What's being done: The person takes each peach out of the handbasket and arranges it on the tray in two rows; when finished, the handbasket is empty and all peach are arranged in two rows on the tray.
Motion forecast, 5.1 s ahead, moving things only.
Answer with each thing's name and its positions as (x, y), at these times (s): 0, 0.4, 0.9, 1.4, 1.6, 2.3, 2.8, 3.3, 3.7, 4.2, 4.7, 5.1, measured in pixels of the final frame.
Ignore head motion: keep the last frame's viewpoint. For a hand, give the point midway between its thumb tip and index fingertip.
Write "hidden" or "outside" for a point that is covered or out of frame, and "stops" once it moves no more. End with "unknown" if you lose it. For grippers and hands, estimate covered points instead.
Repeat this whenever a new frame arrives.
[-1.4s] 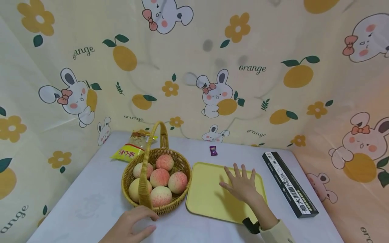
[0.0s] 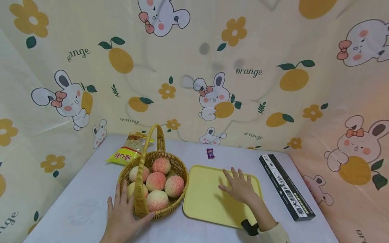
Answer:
right hand: (225, 178) (217, 173) (201, 168) (191, 169) (188, 171) (173, 169) (166, 165) (163, 167) (162, 167) (163, 168) (162, 170) (160, 169)

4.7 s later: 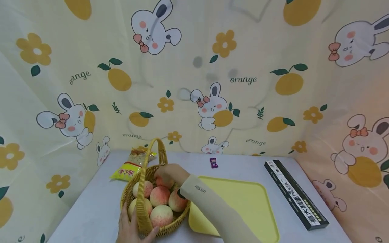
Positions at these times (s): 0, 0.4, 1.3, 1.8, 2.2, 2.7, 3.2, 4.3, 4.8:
pink and yellow peach: (163, 181) (163, 181) (162, 176) (164, 174) (172, 168) (195, 169) (205, 177) (207, 182) (207, 186)
right hand: (164, 182) (162, 181) (163, 177) (166, 172) (174, 168) (196, 169) (206, 177) (209, 182) (207, 181)

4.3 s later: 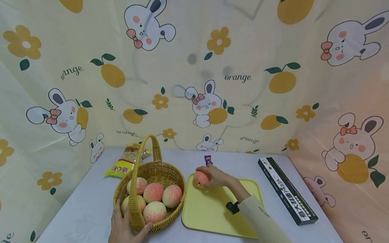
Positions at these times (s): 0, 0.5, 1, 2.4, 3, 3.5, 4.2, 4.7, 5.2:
right hand: (203, 179) (201, 178) (202, 178) (201, 179) (201, 178) (202, 175) (192, 169) (178, 176) (172, 187)

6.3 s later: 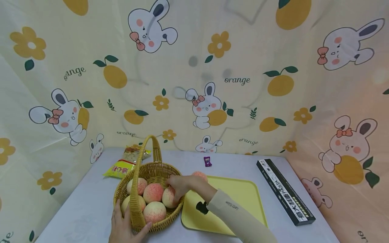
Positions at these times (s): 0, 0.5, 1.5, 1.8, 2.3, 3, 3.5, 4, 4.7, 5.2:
pink and yellow peach: (171, 197) (171, 196) (176, 180) (187, 173) (206, 170) (220, 173) (223, 177) (222, 180) (222, 184) (223, 183)
right hand: (174, 195) (173, 196) (178, 179) (190, 171) (207, 168) (223, 171) (225, 175) (224, 178) stops

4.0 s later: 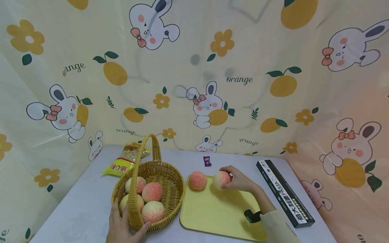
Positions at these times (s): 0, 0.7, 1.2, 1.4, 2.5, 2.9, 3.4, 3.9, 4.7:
right hand: (224, 178) (224, 182) (225, 181) (224, 181) (224, 182) (223, 179) (222, 172) (211, 168) (178, 170)

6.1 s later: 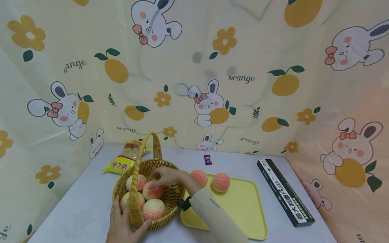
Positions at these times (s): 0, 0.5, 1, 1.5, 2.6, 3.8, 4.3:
pink and yellow peach: (153, 191) (152, 191) (152, 191) (153, 191) (161, 174) (200, 168) (216, 168)
right hand: (154, 181) (152, 186) (153, 189) (153, 188) (161, 173) (200, 165) (216, 165)

